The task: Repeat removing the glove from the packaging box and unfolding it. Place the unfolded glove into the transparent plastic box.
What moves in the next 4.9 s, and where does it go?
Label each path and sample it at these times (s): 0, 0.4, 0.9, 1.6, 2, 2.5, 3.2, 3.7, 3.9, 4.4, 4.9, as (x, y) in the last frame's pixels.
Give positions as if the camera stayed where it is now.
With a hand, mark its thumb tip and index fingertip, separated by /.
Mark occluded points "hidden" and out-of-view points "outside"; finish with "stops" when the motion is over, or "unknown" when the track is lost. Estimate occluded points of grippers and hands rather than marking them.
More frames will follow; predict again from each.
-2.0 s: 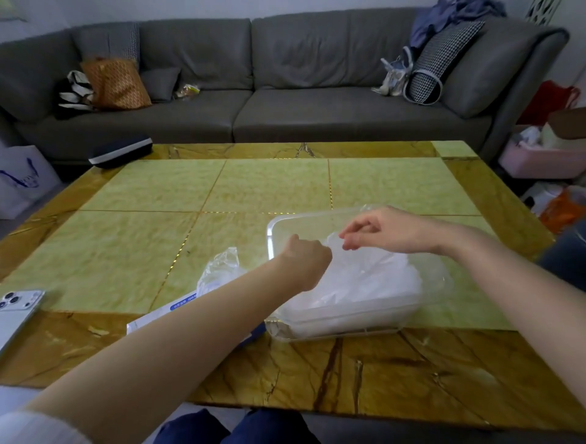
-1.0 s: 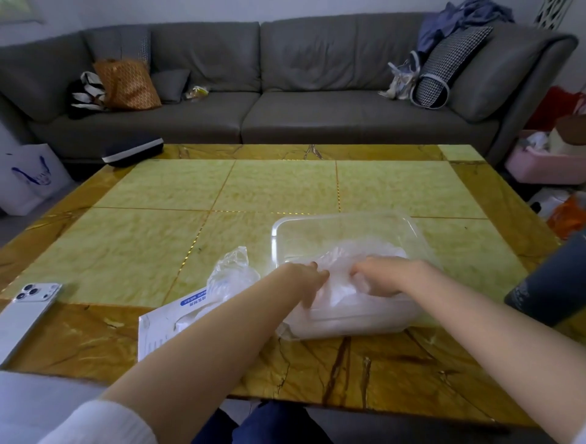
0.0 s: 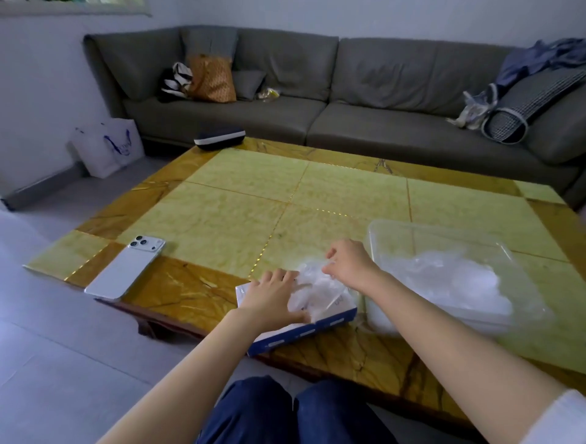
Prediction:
clear disposable plastic glove: (316, 286) (328, 251) (361, 252) (362, 271) (396, 264) (424, 284) (466, 207) (440, 264) (434, 271) (422, 290) hidden
left hand: (312, 314)/(299, 265) (306, 321)/(296, 262) (331, 274)/(323, 234) (350, 248)/(348, 242) (377, 214)/(375, 214) (432, 225)/(417, 228) (398, 205)/(414, 203) (385, 236)/(406, 241) (416, 264)/(408, 253) (380, 303)/(399, 274) (406, 251)/(405, 233)
right hand: (327, 265)/(332, 260) (345, 213)/(345, 214) (391, 204)/(386, 196) (385, 233)/(382, 238) (408, 215)/(413, 217) (429, 230)/(440, 217) (497, 225)/(481, 226) (425, 264)/(408, 265) (430, 275)/(419, 252) (443, 314)/(424, 271) (426, 244)/(408, 226)

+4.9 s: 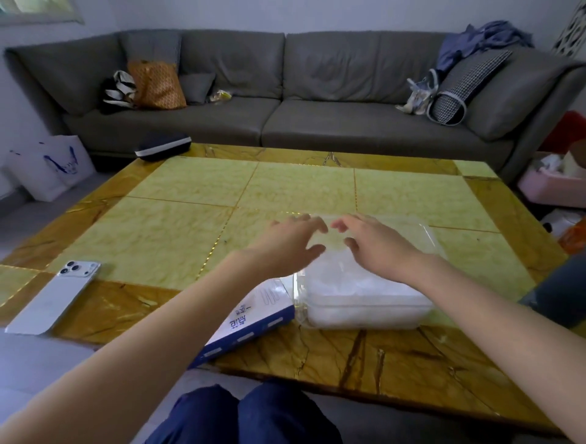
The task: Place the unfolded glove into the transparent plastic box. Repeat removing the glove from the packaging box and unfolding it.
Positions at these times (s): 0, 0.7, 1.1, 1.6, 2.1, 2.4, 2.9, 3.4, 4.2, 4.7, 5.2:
blue and white glove packaging box: (247, 316) (225, 322) (233, 317) stops
clear disposable plastic glove: hidden (229, 312) (237, 273) (263, 251) (240, 268) (228, 277) (253, 265) (244, 292) (358, 181) (365, 246) (364, 268)
left hand: (327, 245)/(328, 227) (230, 339)/(228, 291) (230, 339)/(225, 290) (239, 271)/(235, 258) (243, 229)/(249, 222) (235, 241)/(243, 232) (209, 268)/(214, 263) (261, 241)/(264, 240) (317, 168)/(313, 164) (315, 243)/(325, 254) (345, 286)/(347, 260)
right hand: (348, 235)/(331, 219) (239, 292)/(241, 293) (252, 242)/(254, 251) (274, 219)/(276, 222) (261, 220)/(262, 243) (252, 234)/(251, 262) (288, 235)/(297, 227) (264, 261)/(272, 239) (411, 188)/(405, 183) (362, 263)/(361, 280) (364, 267)/(356, 249)

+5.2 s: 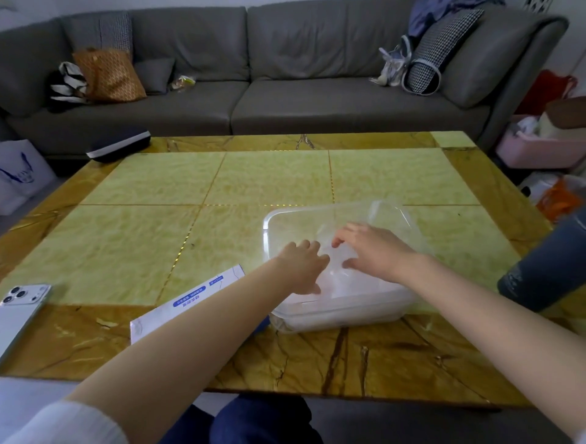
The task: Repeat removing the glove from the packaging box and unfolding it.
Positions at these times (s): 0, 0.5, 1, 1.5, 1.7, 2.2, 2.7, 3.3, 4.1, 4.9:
blue and white glove packaging box: (192, 309) (192, 309) (192, 309) (193, 338) (189, 339) (187, 341) (190, 342) (193, 341) (198, 340) (200, 336)
clear disposable plastic glove: (341, 261) (337, 274) hidden hidden hidden hidden hidden hidden hidden hidden
clear disposable plastic glove: hidden hidden hidden (187, 324) (183, 323) (174, 330) (190, 310) (186, 308) (197, 280) (238, 260)
left hand: (322, 283)/(323, 253) (304, 289)/(316, 254) (236, 228)/(236, 208) (194, 345)/(187, 302) (192, 351)/(181, 300) (192, 349)/(182, 299) (193, 350)/(181, 297) (193, 351)/(180, 298) (190, 351)/(177, 301) (215, 278)/(215, 274)
right hand: (340, 261)/(331, 242) (364, 286)/(344, 255) (280, 240)/(272, 233) (198, 307)/(202, 305) (191, 301)/(202, 305) (196, 309)/(176, 309) (213, 293)/(203, 301) (184, 293)/(188, 272) (212, 199)/(199, 206) (289, 180)/(279, 197)

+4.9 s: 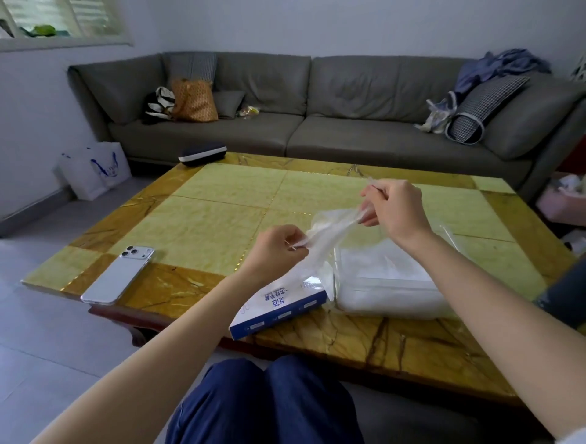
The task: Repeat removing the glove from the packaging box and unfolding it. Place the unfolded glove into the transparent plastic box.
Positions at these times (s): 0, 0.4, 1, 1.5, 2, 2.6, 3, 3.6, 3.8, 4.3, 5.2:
clear disposable plastic glove: (325, 236) (333, 247) (353, 261) (381, 255) (389, 240) (422, 204) (392, 253) (382, 272) (380, 278) (379, 280) hidden
clear disposable plastic glove: hidden hidden hidden hidden (302, 257) (302, 257) (302, 257) (302, 257) (302, 257) (302, 257) (278, 277)
left hand: (306, 247)/(306, 244) (308, 228)/(313, 226) (359, 218)/(348, 196) (345, 228)/(344, 228) (386, 197)/(386, 195) (380, 229)/(378, 225) (351, 256)/(355, 267) (352, 288)/(364, 255) (342, 292)/(365, 260) (355, 283)/(365, 260) (270, 300)/(258, 271)
right hand: (371, 185)/(360, 196) (395, 215)/(388, 223) (339, 233)/(337, 238) (419, 227)/(425, 236) (390, 220)/(397, 210) (434, 226)/(407, 218) (391, 275)/(391, 277) (400, 285)/(379, 258) (402, 294)/(379, 266) (388, 288)/(392, 275) (300, 256)/(301, 262)

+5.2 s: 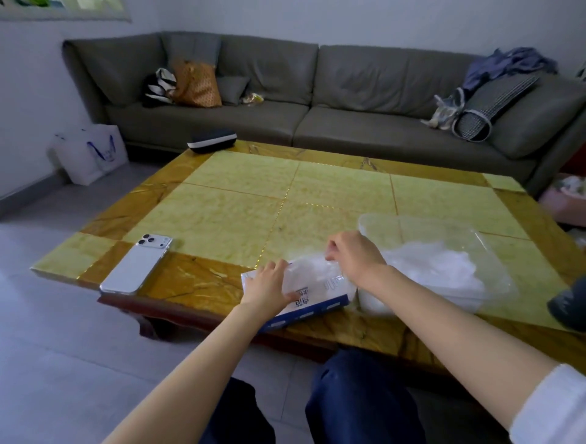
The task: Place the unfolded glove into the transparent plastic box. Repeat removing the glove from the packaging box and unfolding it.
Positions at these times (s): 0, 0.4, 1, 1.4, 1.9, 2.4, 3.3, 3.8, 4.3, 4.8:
clear disposable plastic glove: (313, 270) (322, 258) (322, 263) (329, 263) (365, 235) (370, 262) (426, 250) (465, 189) (424, 259) (420, 272)
left hand: (301, 293)/(286, 263) (299, 292)/(287, 260) (302, 297)/(304, 270) (296, 314)/(300, 284) (300, 261)/(301, 242) (352, 228)/(349, 231) (410, 206)/(409, 207) (440, 194)/(441, 194) (381, 257)/(381, 264) (397, 263)/(389, 259)
right hand: (334, 249)/(335, 255) (364, 214)/(363, 226) (344, 252)/(344, 234) (369, 229)/(359, 217) (389, 208)/(395, 210) (403, 234)/(395, 232) (448, 226)/(451, 227) (495, 197)/(479, 193) (447, 271)/(419, 271) (413, 271)/(397, 263)

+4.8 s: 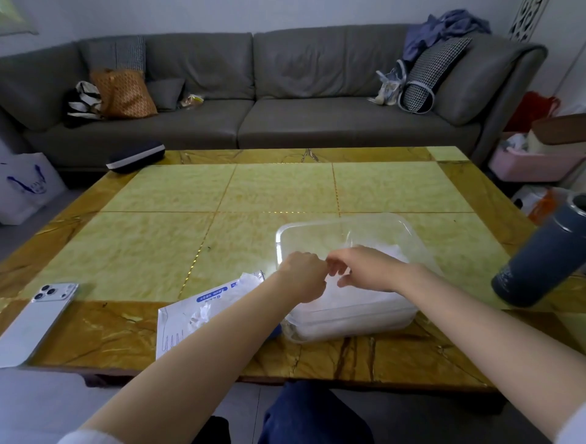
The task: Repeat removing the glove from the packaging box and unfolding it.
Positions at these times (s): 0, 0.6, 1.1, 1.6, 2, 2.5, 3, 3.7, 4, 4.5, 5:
blue and white glove packaging box: (211, 316) (211, 316) (211, 316) (214, 327) (214, 328) (218, 327) (198, 353) stops
clear disposable plastic glove: hidden hidden hidden (217, 310) (222, 310) (219, 295) (247, 293) (235, 321) (224, 337) (266, 301) (273, 311)
left hand: (324, 272)/(319, 268) (308, 301)/(319, 266) (330, 274)/(334, 253) (210, 318)/(209, 292) (221, 326)/(206, 298) (222, 329)/(205, 299) (235, 290)/(224, 254) (245, 309)/(239, 303) (240, 277)/(236, 281) (206, 274)/(206, 278) (258, 252)/(258, 248)
right hand: (341, 279)/(324, 272) (376, 285)/(347, 268) (357, 263)/(352, 261) (235, 311)/(216, 291) (235, 301)/(240, 299) (236, 244)/(239, 251) (238, 257)/(247, 257) (249, 266)/(250, 261) (230, 267)/(247, 224) (278, 233)/(286, 223) (276, 248)/(266, 233)

